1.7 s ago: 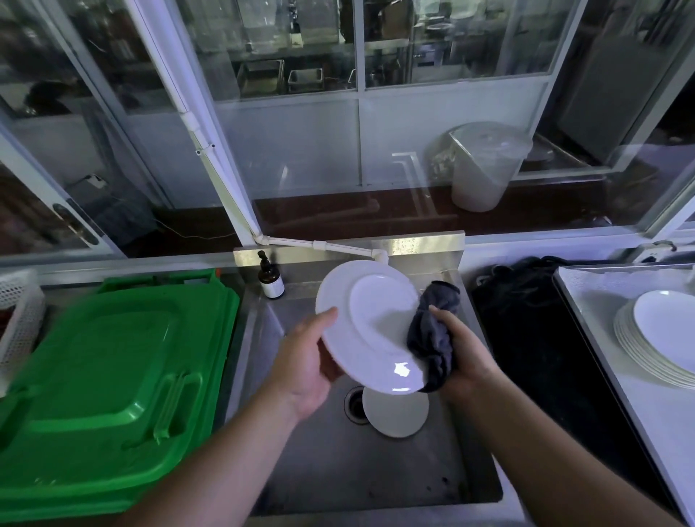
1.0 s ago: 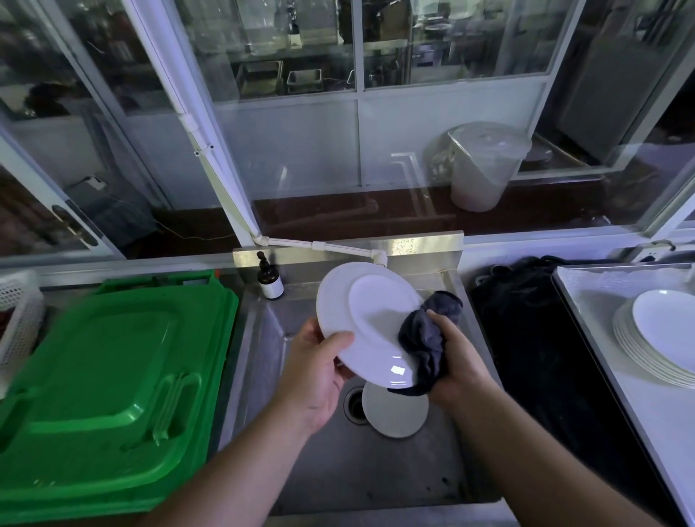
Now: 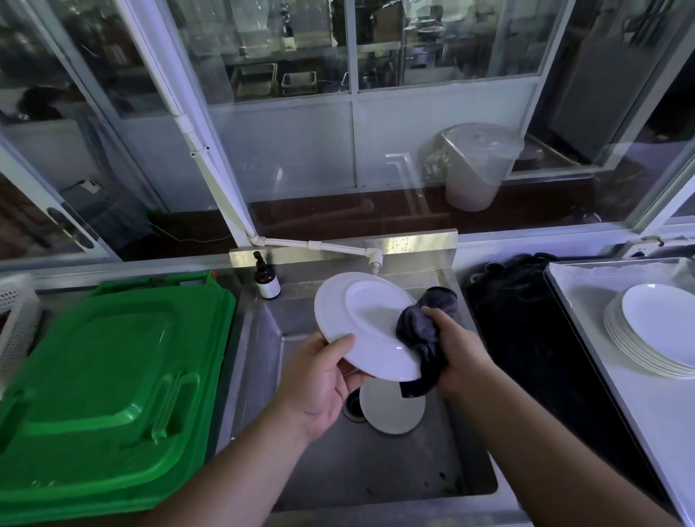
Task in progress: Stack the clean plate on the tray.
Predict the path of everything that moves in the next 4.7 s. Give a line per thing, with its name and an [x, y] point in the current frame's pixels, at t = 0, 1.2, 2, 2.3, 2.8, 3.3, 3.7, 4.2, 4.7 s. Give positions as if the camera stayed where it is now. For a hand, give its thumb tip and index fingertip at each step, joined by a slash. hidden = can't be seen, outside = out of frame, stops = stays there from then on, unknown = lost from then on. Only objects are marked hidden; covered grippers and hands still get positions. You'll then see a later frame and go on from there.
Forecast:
round white plate: [370, 325] [371, 336] [381, 338] [377, 335] [365, 350] [404, 397] [599, 507] outside outside
dark grey cloth: [422, 337] [393, 312] [449, 341] [451, 343] [443, 374] [499, 448] outside hidden hidden
left hand: [353, 341]/[359, 327] [380, 366]/[388, 364] [334, 382]/[374, 354] [306, 370]/[301, 321] [300, 365]/[310, 356] [334, 376]/[343, 370] [499, 439]/[502, 426] outside outside
right hand: [417, 308]/[411, 318] [395, 287]/[394, 294] [425, 318]/[409, 324] [427, 333]/[408, 325] [429, 325]/[404, 331] [473, 416]/[466, 412] outside unknown

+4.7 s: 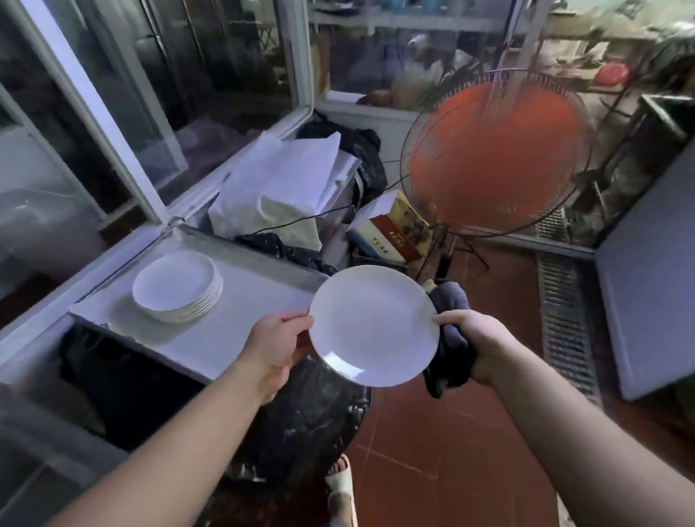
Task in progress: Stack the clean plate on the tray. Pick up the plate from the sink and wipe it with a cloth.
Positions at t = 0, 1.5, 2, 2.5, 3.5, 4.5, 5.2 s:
round white plate: [374, 325] [235, 278] [191, 286] [186, 288] [174, 292] stops
dark grey cloth: [450, 341] [268, 237] [216, 245] [210, 249] [223, 241] [250, 250] [242, 356]
left hand: [312, 322]/[323, 318] [201, 288]/[199, 287] [154, 304]/[150, 295] [147, 305]/[159, 302] [145, 311]/[149, 311] [214, 304]/[221, 310] [244, 425]/[244, 439]
right hand: [432, 323]/[431, 329] [254, 242]/[255, 238] [207, 245]/[208, 241] [202, 249]/[202, 248] [213, 240]/[219, 240] [256, 253]/[256, 251] [250, 351]/[249, 351]

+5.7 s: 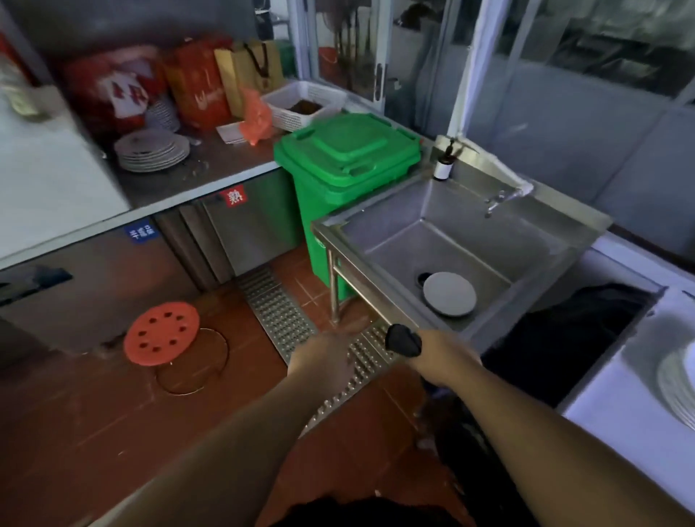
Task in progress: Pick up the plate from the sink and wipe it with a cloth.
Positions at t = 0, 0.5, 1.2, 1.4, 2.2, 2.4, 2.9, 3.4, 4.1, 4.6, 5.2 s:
round white plate: [450, 293] [450, 293] [450, 293] [450, 293] [450, 293] [450, 293] [449, 294] [448, 293] [430, 265] [426, 230] [462, 172]
dark grey cloth: [405, 342] [375, 295] [436, 252] [449, 255] [453, 290] [453, 303] [454, 314] [456, 314] [451, 299] [447, 243] [477, 176]
left hand: [352, 356]/[362, 330] [324, 303]/[321, 289] [394, 239]/[390, 238] [406, 238]/[404, 238] [413, 267]/[412, 269] [422, 276]/[419, 279] [424, 289]/[425, 293] [426, 288]/[424, 289] [417, 262]/[418, 264] [410, 223]/[416, 227] [443, 174]/[455, 173]
right hand: [415, 353]/[418, 358] [382, 305]/[386, 305] [441, 259]/[443, 261] [451, 264]/[454, 265] [449, 291]/[446, 294] [450, 299]/[450, 306] [452, 312]/[452, 314] [454, 314]/[454, 313] [450, 293]/[452, 302] [456, 233]/[457, 243] [476, 168]/[489, 169]

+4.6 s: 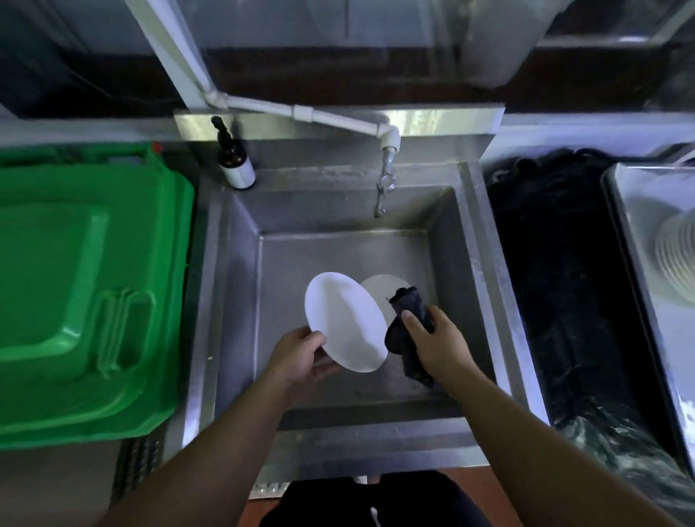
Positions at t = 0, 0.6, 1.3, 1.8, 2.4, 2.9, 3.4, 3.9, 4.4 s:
round white plate: [346, 322] [388, 267] [474, 262] [401, 215] [418, 264] [401, 245] [385, 215] [393, 257] [395, 224]
dark grey cloth: [406, 331] [413, 249] [426, 245] [427, 228] [390, 192] [452, 207] [455, 230] [468, 244] [436, 274]
left hand: [321, 342]/[331, 333] [373, 317]/[390, 294] [432, 318]/[458, 300] [391, 289]/[419, 255] [394, 310]/[422, 290] [364, 328]/[395, 291] [380, 319]/[383, 272] [345, 263]/[348, 244] [397, 300]/[390, 266]
right hand: [406, 311]/[411, 315] [412, 246]/[412, 211] [437, 239]/[415, 188] [452, 229]/[434, 210] [397, 180]/[386, 132] [426, 171]/[438, 162] [438, 197]/[438, 208] [450, 218]/[441, 221] [438, 230]/[420, 244]

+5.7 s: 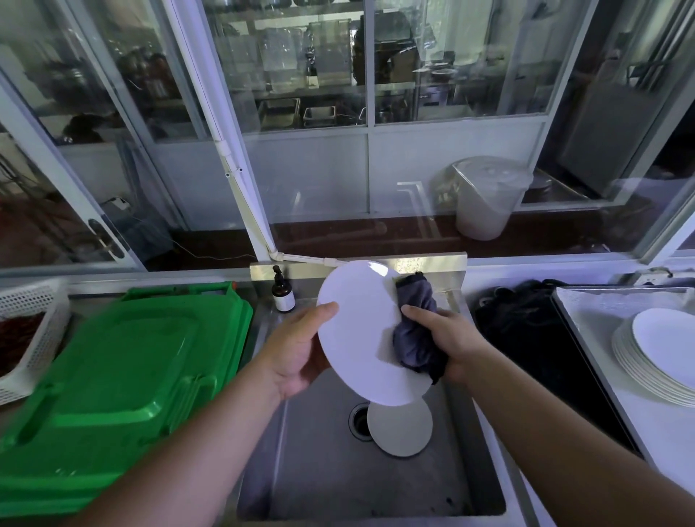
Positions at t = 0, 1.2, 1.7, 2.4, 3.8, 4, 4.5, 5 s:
round white plate: [376, 331] [377, 327] [379, 326] [376, 335] [387, 337] [382, 344] [377, 365] [351, 342]
dark grey cloth: [417, 329] [403, 363] [421, 331] [417, 334] [424, 355] [419, 361] [424, 375] [462, 351]
left hand: [344, 309]/[351, 311] [373, 349]/[372, 329] [359, 322]/[356, 318] [343, 306]/[352, 314] [379, 369]/[361, 309] [371, 397]/[390, 359] [355, 395]/[373, 396] [343, 332]/[335, 344]
right hand: [402, 313]/[405, 320] [392, 335]/[389, 349] [402, 309]/[409, 320] [401, 316]/[404, 320] [412, 331]/[423, 346] [405, 340]/[415, 354] [411, 353]/[417, 361] [481, 325]/[465, 336]

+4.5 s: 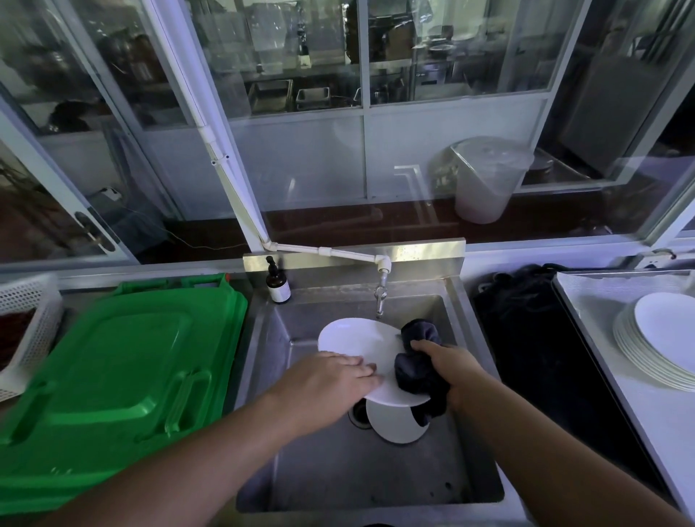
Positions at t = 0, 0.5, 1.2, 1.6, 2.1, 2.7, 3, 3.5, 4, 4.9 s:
round white plate: [372, 359] [344, 338] [361, 324] [363, 314] [369, 308] [367, 331] [363, 311] [372, 334] [371, 317] [371, 326]
dark grey cloth: [420, 367] [459, 342] [424, 312] [420, 331] [430, 322] [431, 328] [416, 336] [434, 334] [421, 340] [429, 336]
left hand: [349, 391]/[368, 391] [334, 328]/[327, 339] [322, 307]/[333, 299] [340, 325]/[344, 317] [343, 317]/[348, 303] [335, 322]/[345, 311] [350, 327]/[354, 313] [333, 331]/[343, 319] [360, 346]/[359, 334] [341, 328]/[346, 321]
right hand: [407, 346]/[414, 353] [479, 316]/[462, 328] [417, 287]/[400, 298] [411, 303]/[396, 317] [423, 295]/[403, 307] [416, 308]/[400, 316] [411, 306]/[391, 318] [421, 312]/[409, 325] [415, 312]/[397, 318] [419, 313]/[404, 326]

